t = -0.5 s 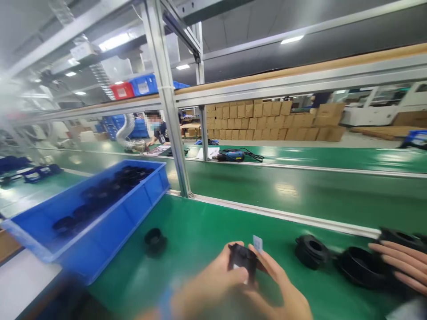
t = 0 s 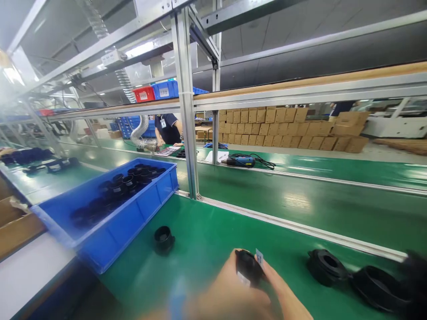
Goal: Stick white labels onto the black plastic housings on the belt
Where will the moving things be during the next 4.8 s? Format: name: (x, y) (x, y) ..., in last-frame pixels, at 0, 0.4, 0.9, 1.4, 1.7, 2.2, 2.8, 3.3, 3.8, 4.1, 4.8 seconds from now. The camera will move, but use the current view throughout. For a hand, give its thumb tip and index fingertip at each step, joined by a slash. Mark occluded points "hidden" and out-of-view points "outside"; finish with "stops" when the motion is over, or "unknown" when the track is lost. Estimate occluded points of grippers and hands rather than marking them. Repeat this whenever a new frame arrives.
black plastic housing: (248, 268) (197, 227) (190, 226) stops
black plastic housing: (326, 268) (319, 261) (271, 269) (262, 289) (257, 286) (252, 279) (243, 267) (238, 257) (238, 256) (238, 257) (230, 253)
small white label: (302, 243) (332, 238) (272, 239) (256, 237) (253, 240) (255, 241) (276, 260) (264, 276) (259, 274) (263, 271) (255, 283)
left hand: (269, 299)/(254, 260) (208, 234)/(196, 218) (247, 252)/(256, 263) (252, 269)/(266, 283) (251, 268)/(259, 281) (246, 261)/(257, 272) (240, 248)/(248, 256) (235, 243)/(243, 245) (233, 243)/(241, 243) (235, 243)/(239, 243) (251, 270)/(230, 240)

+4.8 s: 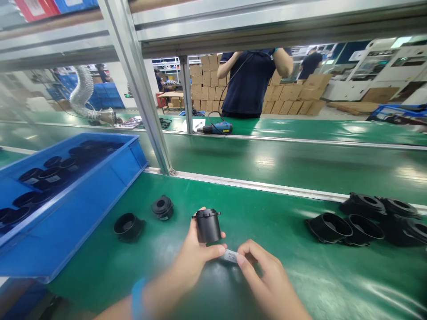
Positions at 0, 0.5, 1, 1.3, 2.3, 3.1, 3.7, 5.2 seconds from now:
black plastic housing: (207, 226) (200, 224) (204, 227) (205, 221) (222, 242) stops
small white label: (230, 256) (223, 244) (226, 253) (237, 240) (232, 251) (229, 255) stops
left hand: (227, 247)/(206, 215) (221, 237)/(198, 207) (224, 244)/(206, 215) (199, 213)/(209, 214) (219, 237)/(214, 221) (218, 242)/(215, 223) (219, 243)/(216, 224) (222, 250)/(217, 224)
right hand: (239, 253)/(239, 266) (241, 242)/(237, 237) (233, 250)/(231, 260) (243, 246)/(244, 254) (236, 249)/(237, 260) (233, 254)/(235, 266) stops

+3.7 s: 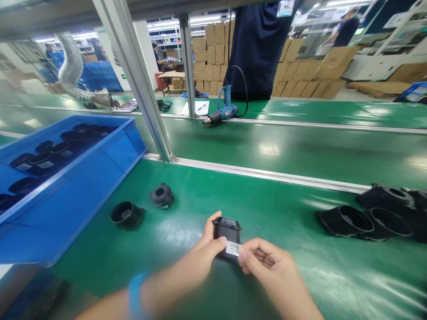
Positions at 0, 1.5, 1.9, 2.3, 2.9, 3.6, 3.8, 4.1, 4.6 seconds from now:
black plastic housing: (227, 237) (226, 237) (226, 237) (216, 222) (228, 233) (234, 242) (234, 247) (230, 246) (229, 238)
small white label: (233, 249) (233, 249) (234, 250) (217, 233) (222, 242) (235, 258) (239, 263) (236, 256) (230, 246)
left hand: (222, 236)/(219, 214) (226, 242)/(221, 215) (228, 241)/(221, 214) (217, 228)/(215, 204) (222, 228)/(233, 220) (220, 240)/(229, 222) (221, 242)/(228, 223) (231, 256)/(232, 220) (223, 225)/(233, 222)
right hand: (237, 249)/(240, 260) (237, 249)/(240, 260) (238, 249)/(239, 261) (244, 241)/(243, 225) (230, 252)/(234, 219) (238, 246)/(240, 221) (227, 249)/(239, 225) (240, 251)/(238, 227) (248, 232)/(234, 221)

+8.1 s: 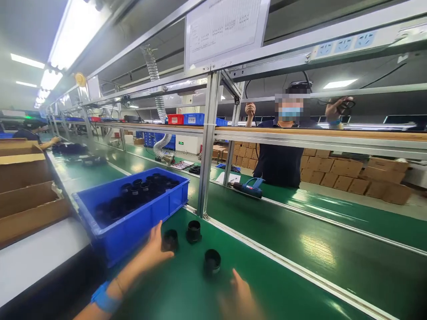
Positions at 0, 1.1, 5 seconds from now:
black plastic housing: (212, 261) (205, 241) hidden
left hand: (173, 252)/(164, 221) (209, 226)/(209, 223) (252, 309)/(249, 298)

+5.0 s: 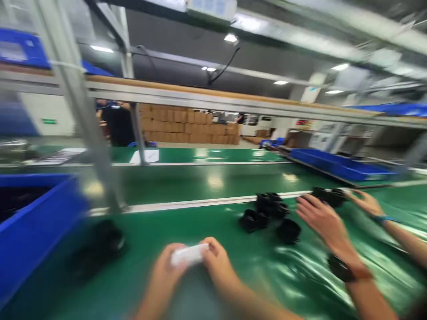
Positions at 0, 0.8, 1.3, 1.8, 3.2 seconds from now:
white label backing sheet: (189, 256) (178, 275) (183, 269) (189, 264) (182, 274)
left hand: (186, 261)/(183, 253) (185, 266)/(183, 271) unknown
right hand: (201, 247)/(201, 249) (186, 272)/(190, 272) (189, 269)/(191, 270) (196, 265)/(195, 269) (197, 267)/(196, 256)

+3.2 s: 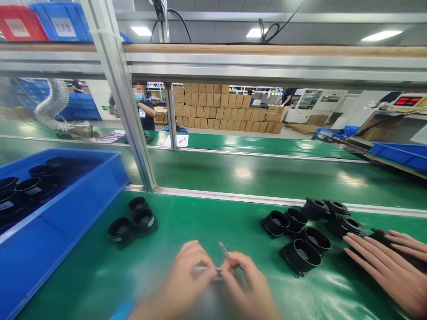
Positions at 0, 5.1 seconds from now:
white label backing sheet: (208, 270) outside
small white label: (223, 250) (390, 210)
right hand: (226, 270)/(226, 259) (347, 221)/(391, 212)

